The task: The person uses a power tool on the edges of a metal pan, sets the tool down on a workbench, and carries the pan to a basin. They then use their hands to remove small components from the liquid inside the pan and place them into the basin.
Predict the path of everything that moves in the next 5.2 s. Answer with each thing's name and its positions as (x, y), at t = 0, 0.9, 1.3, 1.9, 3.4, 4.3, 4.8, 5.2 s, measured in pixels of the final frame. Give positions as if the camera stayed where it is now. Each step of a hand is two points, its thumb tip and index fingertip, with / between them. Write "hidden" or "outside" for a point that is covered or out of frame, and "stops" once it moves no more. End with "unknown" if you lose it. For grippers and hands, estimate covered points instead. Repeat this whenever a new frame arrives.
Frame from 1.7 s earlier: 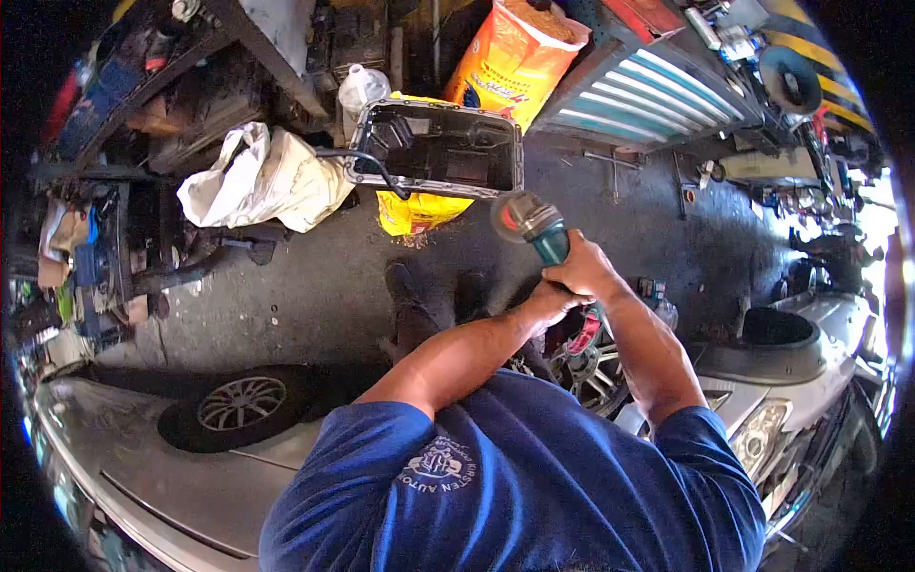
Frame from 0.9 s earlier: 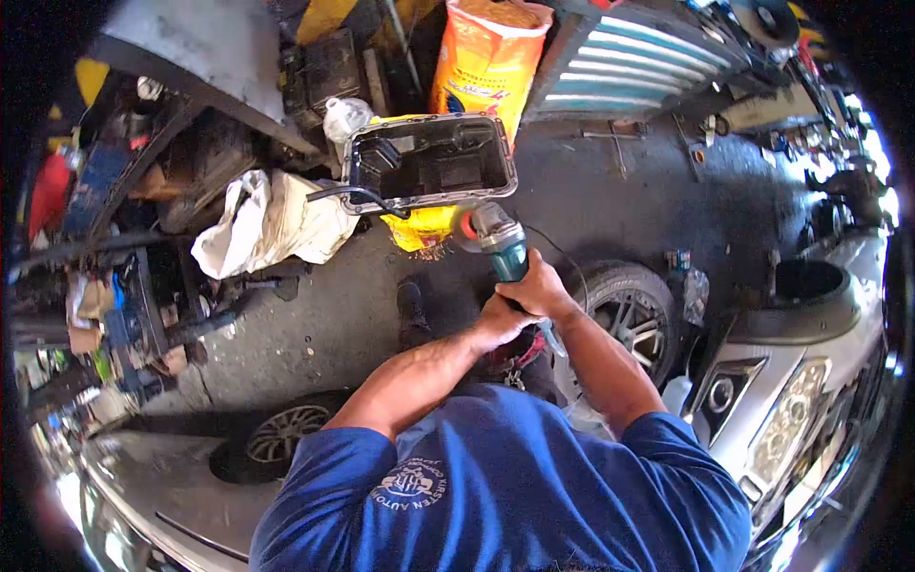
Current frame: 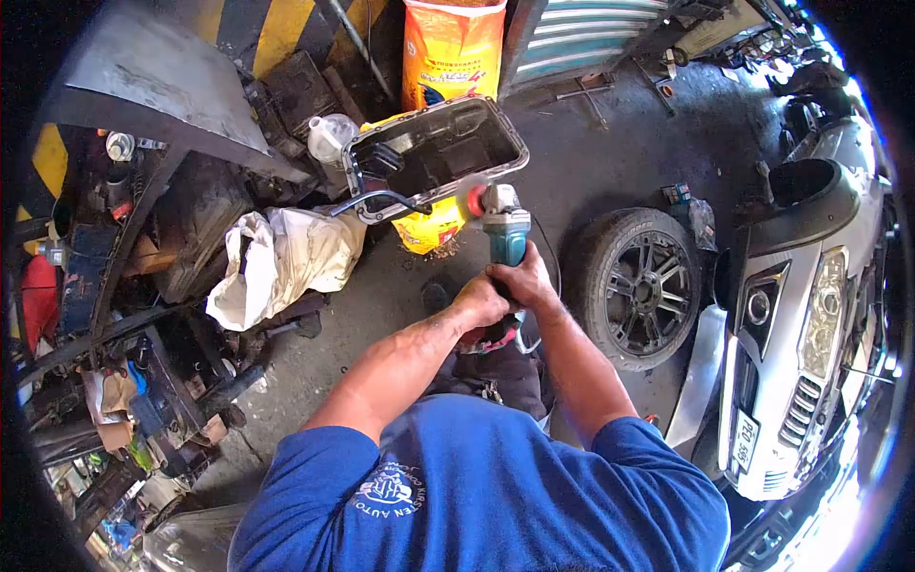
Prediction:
teal angle grinder with wire brush: (508, 242) (534, 226) (560, 191) (566, 129) (552, 119) (579, 104) (602, 135) (583, 142)
black metal oil pan: (436, 157) (436, 157) (436, 157) (436, 157) (436, 157) (430, 158) (409, 160) (413, 162)
red and black rag: (495, 337) (517, 322) (566, 289) (617, 201) (623, 183) (449, 206) (369, 225) (440, 247)
left hand: (521, 309)/(510, 288) (548, 294)/(535, 273) (598, 250)/(578, 235) (622, 158)/(597, 167) (609, 138)/(605, 144) (416, 188)/(412, 185) (349, 177)/(333, 202) (428, 205)/(405, 203)
right hand: (490, 268)/(517, 246) (516, 251)/(537, 229) (553, 215)/(562, 199) (572, 145)/(570, 145) (564, 140)/(562, 130) (591, 130)/(585, 117) (606, 164)/(607, 145) (592, 173)/(591, 150)

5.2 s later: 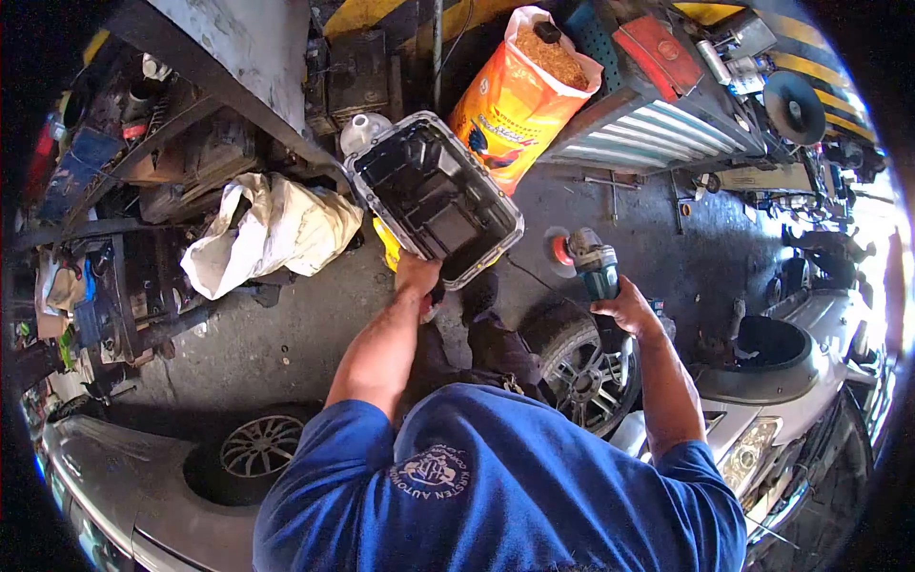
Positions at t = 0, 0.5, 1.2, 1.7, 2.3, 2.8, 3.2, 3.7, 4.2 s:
teal angle grinder with wire brush: (599, 276) (568, 304) (543, 294) (524, 233) (514, 154) (531, 218) (539, 295) (546, 295) (540, 226)
red and black rag: (429, 303) (376, 295) (409, 365) (418, 358) (416, 337) (394, 328) (374, 348) (388, 336) (413, 323)
left hand: (435, 261)/(413, 246) (400, 259)/(376, 250) (431, 351)/(421, 339) (444, 331)/(430, 321) (420, 299)/(399, 294) (407, 292)/(382, 270) (388, 315)/(366, 290) (406, 307)/(388, 276) (426, 291)/(406, 263)
right hand: (593, 309)/(602, 283) (564, 338)/(575, 307) (540, 326)/(553, 298) (520, 260)/(528, 239) (511, 177)/(511, 162) (529, 247)/(534, 230) (533, 326)/(547, 302) (539, 326)/(552, 305) (539, 252)/(547, 233)

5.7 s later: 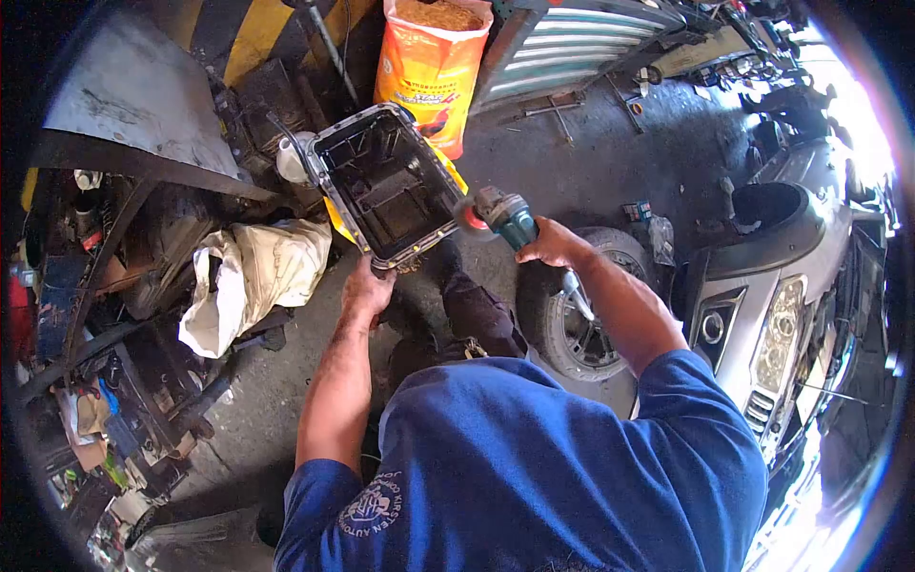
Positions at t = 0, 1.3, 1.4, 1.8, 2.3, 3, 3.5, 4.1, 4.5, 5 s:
teal angle grinder with wire brush: (518, 226) (468, 138) (455, 122) (437, 107) (502, 191) (507, 202) (456, 120) (443, 142) (498, 218) (472, 165)
red and black rag: (377, 315) (386, 311) stops
right hand: (517, 259)/(527, 234) (474, 160)/(476, 144) (463, 145)/(464, 133) (446, 126)/(452, 112) (511, 218)/(512, 195) (511, 230)/(515, 206) (464, 141)/(465, 127) (461, 165)/(462, 144) (514, 247)/(513, 221) (482, 189)/(484, 162)

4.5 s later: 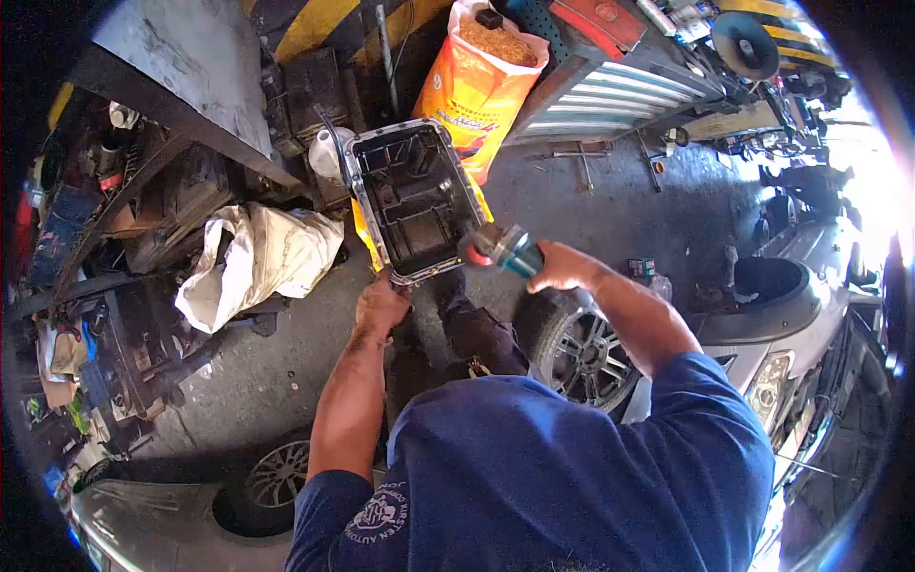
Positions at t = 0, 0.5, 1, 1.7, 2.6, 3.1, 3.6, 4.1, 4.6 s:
teal angle grinder with wire brush: (522, 257) (506, 200) (480, 134) (531, 272) (551, 294) (525, 230) (483, 139) (534, 163) (571, 247)
black metal oil pan: (417, 200) (417, 198) (417, 198) (418, 201) (422, 200) (418, 199) (417, 197) (413, 202) (405, 215)
red and black rag: (402, 324) (401, 322) (406, 319) (397, 320) (394, 324) (403, 324) (413, 311) (411, 307) (313, 246)
left hand: (407, 291)/(390, 270) (405, 287)/(387, 267) (407, 284)/(388, 266) (408, 289)/(390, 266) (407, 287)/(391, 270) (409, 283)/(390, 269) (409, 272)/(386, 263) (392, 271)/(381, 271) (325, 216)/(324, 204)
right hand: (532, 288)/(534, 262) (511, 226)/(516, 200) (488, 158)/(491, 143) (537, 306)/(540, 279) (549, 325)/(557, 297) (531, 260)/(535, 234) (489, 164)/(496, 149) (535, 188)/(536, 171) (562, 272)/(571, 253)

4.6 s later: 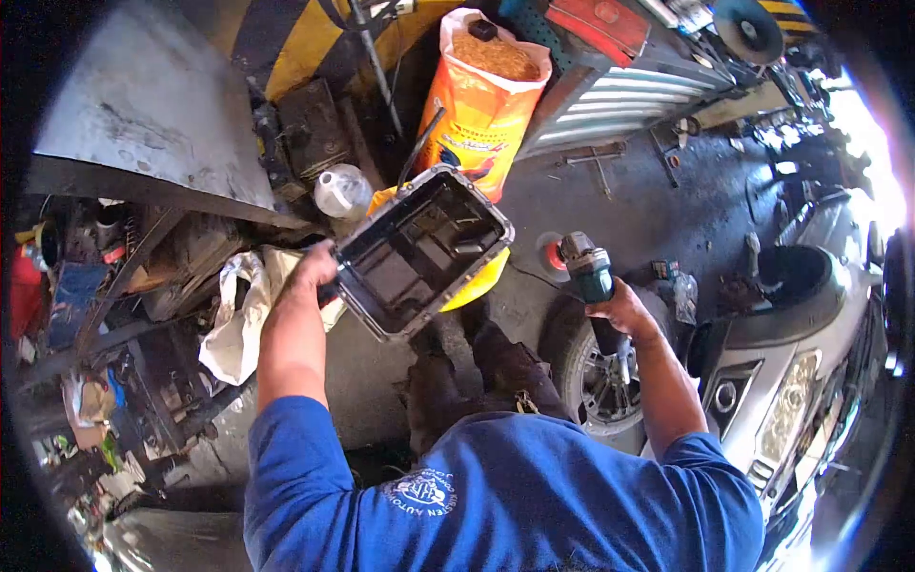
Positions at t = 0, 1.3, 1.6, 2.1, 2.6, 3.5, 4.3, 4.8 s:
teal angle grinder with wire brush: (593, 280) (516, 192) (488, 168) (523, 215) (552, 275) (576, 201) (616, 375) (632, 384)
red and black rag: (329, 293) (385, 356) (388, 355) (384, 349) (381, 350) (356, 368) (315, 377) (345, 405)
left hand: (337, 262)/(336, 249) (377, 321)/(363, 314) (378, 315)/(364, 308) (374, 308)/(355, 301) (377, 311)/(362, 305) (350, 326)/(332, 325) (329, 341)/(309, 331) (360, 375)/(340, 367)
right hand: (585, 310)/(593, 285) (521, 221)/(524, 199) (498, 196)/(502, 177) (530, 246)/(534, 224) (552, 309)/(560, 283) (574, 230)/(580, 215) (601, 389)/(611, 379) (619, 399)/(627, 390)

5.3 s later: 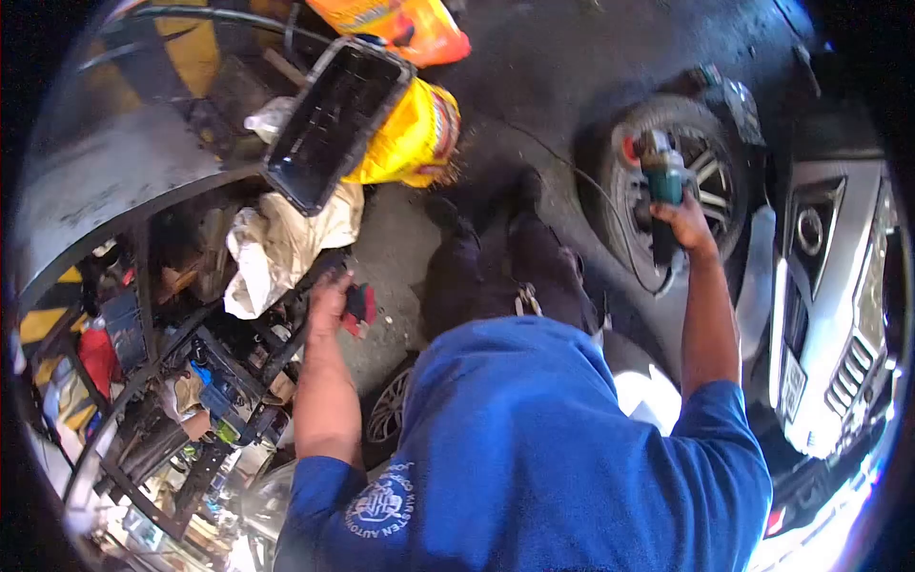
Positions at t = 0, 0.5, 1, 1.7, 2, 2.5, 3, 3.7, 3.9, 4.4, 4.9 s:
teal angle grinder with wire brush: (665, 182) (636, 155) (635, 162) (621, 141) (593, 118) (600, 128) (660, 152) (660, 146) (636, 140) (609, 127) (596, 102)
black metal oil pan: (337, 124) (337, 124) (337, 124) (337, 124) (334, 126) (343, 121) (379, 80) (545, 58) (534, 59) (524, 63) (525, 48)
red and black rag: (357, 307) (376, 311) (374, 289) (375, 242) (346, 229) (351, 214) (391, 200) (531, 101) (515, 102) (494, 117) (541, 117)
left hand: (349, 271)/(339, 272) (362, 278)/(357, 277) (356, 260)/(361, 264) (347, 208)/(362, 221) (307, 207)/(324, 217) (322, 199)/(329, 197) (355, 177)/(390, 170) (516, 75)/(523, 80) (505, 81)/(510, 84) (492, 91)/(490, 100) (548, 100)/(547, 104)
right hand: (654, 205)/(661, 189) (630, 185)/(641, 162) (631, 192)/(641, 169) (624, 173)/(622, 162) (596, 149)/(599, 132) (586, 161)/(607, 145) (647, 172)/(654, 158) (647, 157)/(658, 156) (626, 149)/(638, 147) (596, 134)/(609, 134) (583, 107)/(601, 113)

